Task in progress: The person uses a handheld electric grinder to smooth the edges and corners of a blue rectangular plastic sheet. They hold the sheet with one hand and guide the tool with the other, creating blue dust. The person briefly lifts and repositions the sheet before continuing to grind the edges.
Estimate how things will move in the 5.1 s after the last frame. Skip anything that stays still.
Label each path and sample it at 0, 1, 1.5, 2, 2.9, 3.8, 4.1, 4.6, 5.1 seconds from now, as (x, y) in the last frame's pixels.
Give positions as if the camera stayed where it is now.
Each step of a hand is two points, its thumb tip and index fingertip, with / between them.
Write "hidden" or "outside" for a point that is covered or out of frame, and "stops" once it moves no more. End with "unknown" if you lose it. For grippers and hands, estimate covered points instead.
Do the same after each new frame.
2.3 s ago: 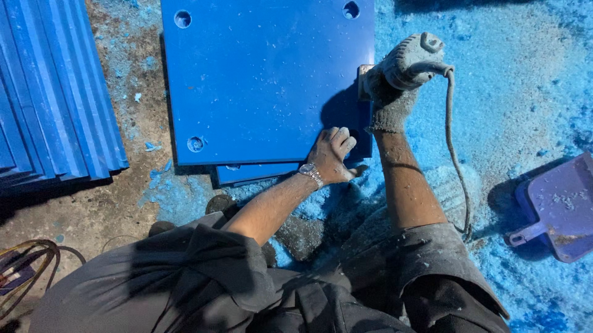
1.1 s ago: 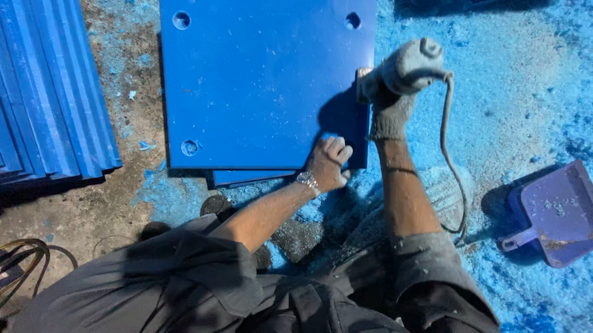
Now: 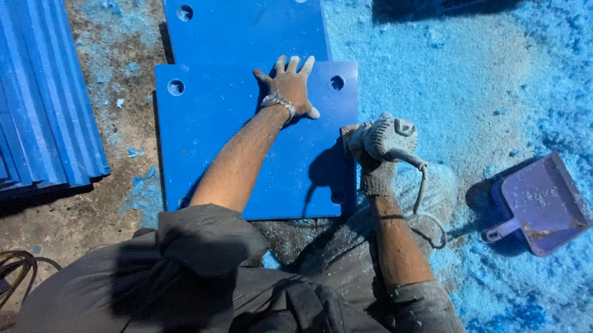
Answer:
gray corded electric grinder: (382, 140) (384, 128) (385, 124) (385, 116) (387, 104) (389, 92) (390, 88) (392, 80) (394, 73)
right hand: (360, 145)/(367, 141) (359, 136)/(370, 128) (365, 130)/(371, 125) (368, 121)/(373, 115) (362, 110)/(377, 101) (363, 99)/(373, 86) (364, 93)/(375, 83) (366, 83)/(375, 75) (368, 76)/(378, 67)

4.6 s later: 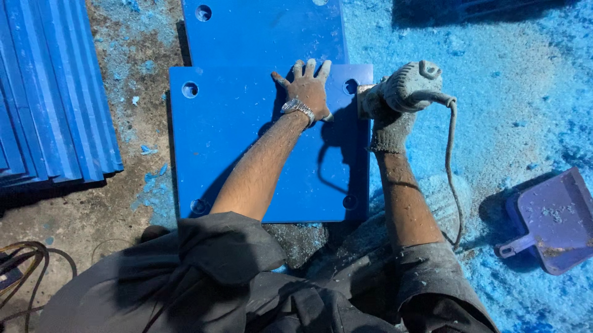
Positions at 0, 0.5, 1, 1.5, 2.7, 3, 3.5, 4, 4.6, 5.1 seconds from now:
gray corded electric grinder: (403, 91) (405, 84) (405, 76) (407, 68) (410, 53) (410, 50) (410, 45) (411, 41) (409, 59) (421, 58)
right hand: (377, 93)/(386, 85) (379, 86)/(389, 78) (382, 78)/(391, 69) (376, 75)/(391, 66) (381, 61)/(393, 54) (381, 57)/(393, 52) (377, 55)/(392, 47) (380, 49)/(393, 40) (378, 61)/(390, 53) (409, 55)/(414, 49)

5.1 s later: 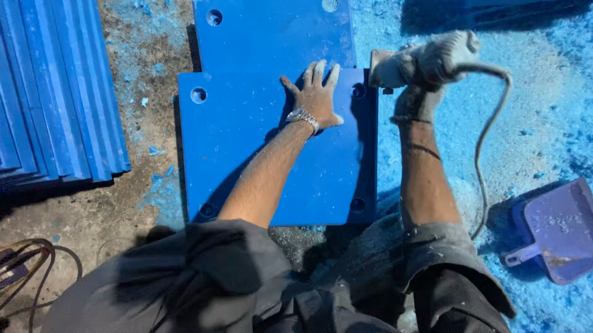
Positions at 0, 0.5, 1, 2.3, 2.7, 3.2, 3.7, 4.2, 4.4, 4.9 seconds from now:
gray corded electric grinder: (428, 62) (471, 166) (489, 201) (389, 184) (386, 187) (391, 191) (394, 188) stops
blue plastic sheet with four corner holes: (280, 150) (266, 153) (298, 112) (290, 109) (290, 110) (290, 111) (288, 110) stops
left hand: (340, 125)/(335, 70) (360, 128)/(345, 93) (361, 212)/(382, 171) (326, 198)/(336, 161) (338, 195)/(355, 174) (333, 181)/(358, 176) (333, 181)/(362, 175) (335, 182)/(362, 173) (327, 186)/(345, 170) (330, 189)/(345, 172)
right hand: (417, 59)/(422, 52) (465, 172)/(482, 147) (476, 208)/(502, 181) (375, 197)/(379, 192) (369, 199)/(375, 188) (371, 196)/(378, 186) (372, 195)/(380, 185) (372, 193)/(380, 184) stops

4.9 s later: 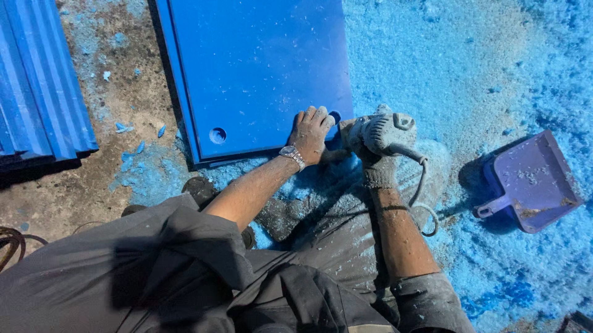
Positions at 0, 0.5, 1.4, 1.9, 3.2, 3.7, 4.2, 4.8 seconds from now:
gray corded electric grinder: (380, 132) (381, 129) (384, 123) (382, 118) (380, 103) (381, 98) (380, 95) (379, 85)
left hand: (317, 140)/(331, 121) (343, 150)/(332, 120) (341, 155)/(335, 124) (343, 154)/(334, 123) (333, 162)/(336, 125) (338, 161)/(335, 131) (340, 159)/(336, 128) (344, 158)/(335, 126)
right hand: (357, 141)/(366, 132) (358, 139)/(367, 130) (360, 130)/(369, 122) (358, 128)/(369, 120) (354, 115)/(368, 105) (355, 110)/(366, 102) (352, 104)/(364, 92) (350, 94)/(359, 88)

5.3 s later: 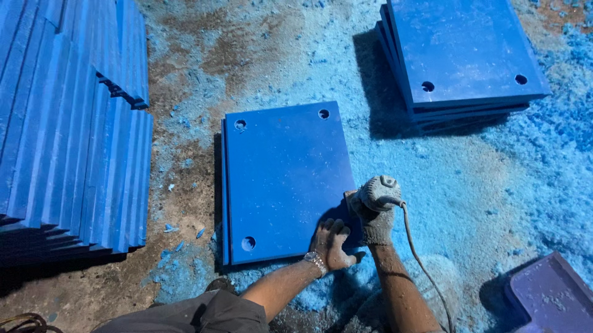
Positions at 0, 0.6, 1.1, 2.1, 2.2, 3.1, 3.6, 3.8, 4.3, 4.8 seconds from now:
gray corded electric grinder: (374, 196) (375, 190) (373, 188) (369, 182) (369, 180) (368, 174) (367, 170) (368, 168) (367, 165) (367, 162)
left hand: (355, 261)/(346, 232) (354, 258)/(344, 230) (360, 256)/(343, 239) (349, 260)/(345, 238) (352, 260)/(346, 235) (347, 263)/(347, 233) (345, 264)/(347, 238) (344, 261)/(347, 237) (344, 261)/(348, 240) (342, 260)/(345, 247)
right hand: (356, 204)/(362, 199) (357, 197)/(364, 192) (354, 196)/(363, 188) (354, 188)/(361, 182) (354, 189)/(360, 182) (353, 181)/(361, 173) (352, 177)/(359, 170) (354, 176)/(362, 167) (354, 171)/(362, 164) (352, 169)/(362, 160)

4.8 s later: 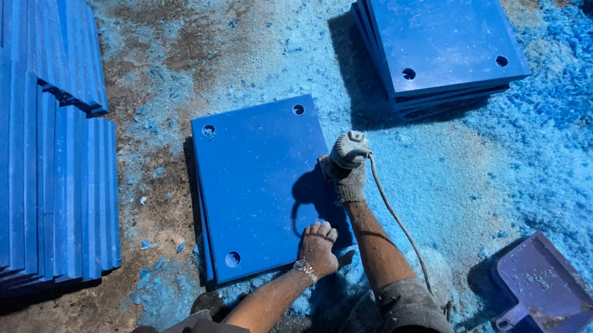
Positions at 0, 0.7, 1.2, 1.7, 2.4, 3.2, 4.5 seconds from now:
gray corded electric grinder: (347, 154) (345, 150) (344, 148) (346, 146) (353, 187) (373, 223) (372, 216)
blue plastic sheet with four corner holes: (269, 183) (269, 184) (269, 185) (271, 187) (274, 218) (281, 236) (280, 238)
left hand: (327, 255)/(329, 242) (334, 252)/(334, 238) (333, 254)/(334, 240) (330, 258)/(336, 240) (349, 302)/(342, 281) (313, 210)/(300, 179) (315, 201)/(307, 153)
right hand: (333, 162)/(341, 152) (333, 157)/(339, 153) (331, 154)/(340, 147) (331, 153)/(341, 145) (337, 195)/(341, 189) (355, 229)/(359, 222) (352, 224)/(359, 214)

